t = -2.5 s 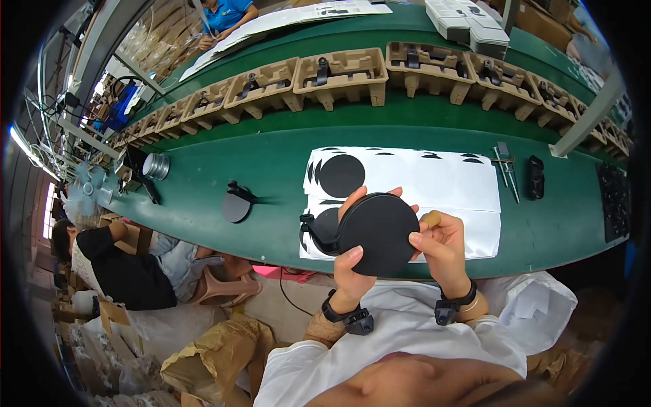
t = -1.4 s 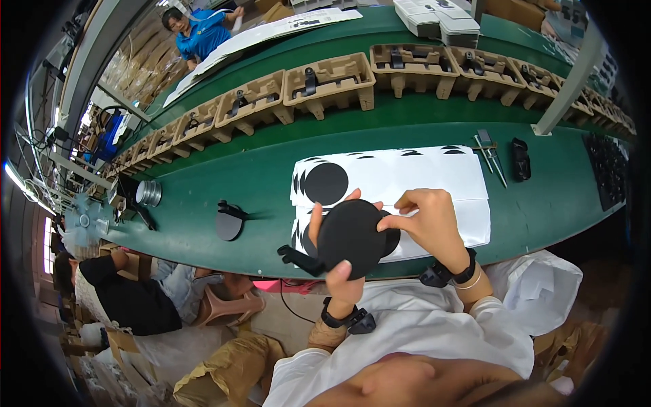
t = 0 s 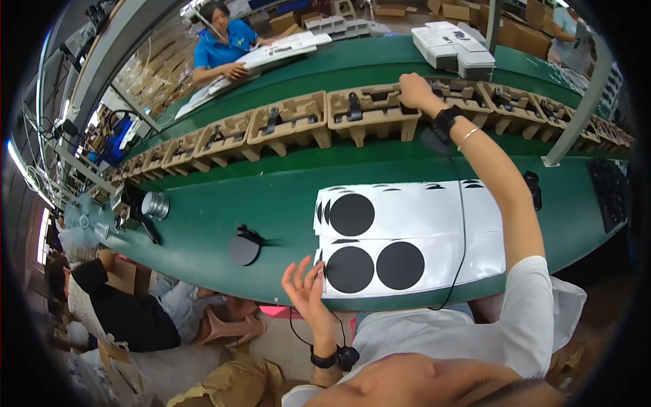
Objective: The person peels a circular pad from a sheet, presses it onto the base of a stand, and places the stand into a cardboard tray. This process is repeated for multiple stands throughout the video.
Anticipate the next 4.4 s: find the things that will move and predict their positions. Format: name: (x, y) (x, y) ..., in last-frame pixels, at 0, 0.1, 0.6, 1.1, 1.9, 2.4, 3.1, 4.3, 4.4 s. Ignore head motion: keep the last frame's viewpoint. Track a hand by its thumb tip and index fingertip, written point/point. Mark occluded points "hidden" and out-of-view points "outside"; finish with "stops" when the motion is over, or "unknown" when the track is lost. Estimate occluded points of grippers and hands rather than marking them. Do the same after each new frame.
black stand with round base: (399, 102) (381, 97) (381, 97) hidden hidden hidden hidden hidden hidden
black stand with round base: (245, 247) (245, 247) (245, 247) (245, 247) (245, 247) (245, 247) (264, 212) (398, 192) (398, 193)
black circular pad: (352, 215) (352, 215) (352, 215) (360, 183) (377, 168) (422, 138) (429, 150) (412, 169) (411, 171)
left hand: (318, 279)/(294, 263) (325, 273)/(295, 258) (350, 232)/(330, 180) (367, 203)/(341, 156) (372, 191)/(351, 156) (373, 185)/(356, 156) (281, 219)/(254, 199) (369, 188)/(381, 162) (369, 189)/(381, 163)
right hand: (403, 94)/(406, 92) (396, 101)/(407, 97) (357, 194)/(345, 188) (362, 183)/(347, 166) (391, 160)/(377, 157) (436, 139)/(438, 135) (444, 154)/(442, 144) (432, 184)/(438, 179) (431, 186)/(438, 181)

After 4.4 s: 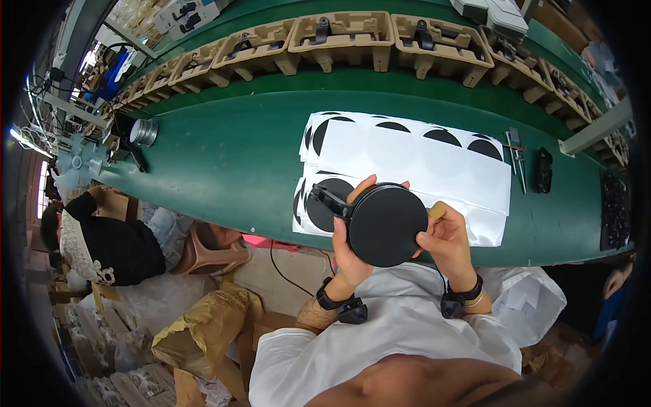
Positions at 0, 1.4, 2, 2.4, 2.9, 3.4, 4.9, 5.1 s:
black stand with round base: (374, 220) (375, 222) (396, 222) (388, 226) (408, 209) (425, 206) (460, 55) (462, 32)
black circular pad: (389, 226) (385, 226) (398, 226) (392, 228) (412, 215) (428, 211) (462, 58) (464, 35)
left hand: (330, 215)/(370, 175) (358, 239)/(366, 176) (367, 250)/(366, 178) (350, 234)/(357, 174) (378, 196)/(377, 213) (388, 208)/(389, 182) (403, 211)/(398, 179) (407, 212)/(403, 184)
right hand: (418, 233)/(429, 230) (415, 233)/(425, 230) (423, 226)/(441, 222) (408, 217)/(418, 185) (429, 200)/(425, 193) (467, 193)/(451, 187) (474, 62)/(472, 35) (461, 18)/(463, 8)

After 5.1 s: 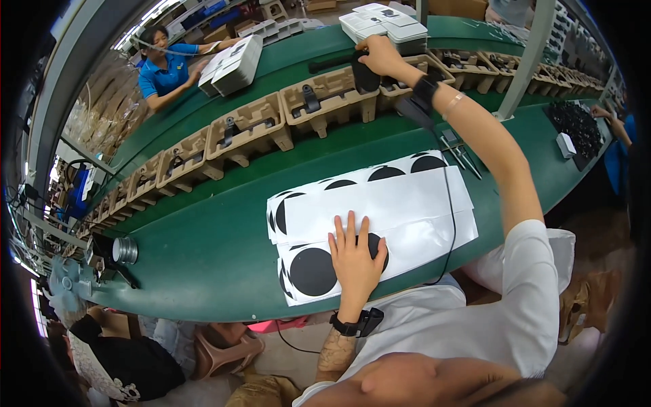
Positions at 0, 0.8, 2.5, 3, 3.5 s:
white backing sheet: (368, 201) (368, 201) (533, 287) hidden hidden
left hand: (381, 241)/(367, 221) (402, 223)/(384, 202) (323, 256)/(316, 232) (327, 251)/(322, 228) (352, 262)/(333, 227)
right hand: (359, 58)/(358, 48) (446, 221)/(423, 179) (500, 250)/(507, 239) (414, 237)/(427, 202) (369, 262)/(367, 227)

